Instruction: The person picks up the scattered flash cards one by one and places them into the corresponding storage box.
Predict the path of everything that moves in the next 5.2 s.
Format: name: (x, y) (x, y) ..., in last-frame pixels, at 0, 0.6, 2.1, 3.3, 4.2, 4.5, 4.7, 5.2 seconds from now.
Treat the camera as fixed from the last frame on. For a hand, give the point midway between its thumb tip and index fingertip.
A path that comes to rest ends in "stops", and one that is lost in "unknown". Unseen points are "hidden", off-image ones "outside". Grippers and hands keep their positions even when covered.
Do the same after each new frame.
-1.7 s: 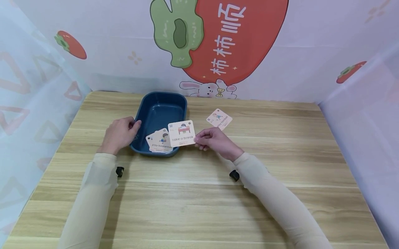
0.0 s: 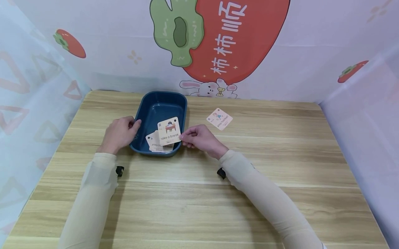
"take a break" flash card: (170, 131) (167, 140) (163, 138) stops
right hand: (180, 138) (177, 141) (223, 125) (226, 123) stops

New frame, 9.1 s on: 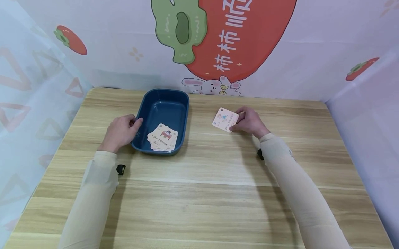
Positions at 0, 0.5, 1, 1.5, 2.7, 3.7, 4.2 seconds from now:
"play football" flash card: (225, 120) (225, 123) (224, 124) (226, 128) (202, 123) (176, 127) hidden
right hand: (234, 120) (236, 121) (238, 124) (241, 129) (217, 133) (191, 134) unknown

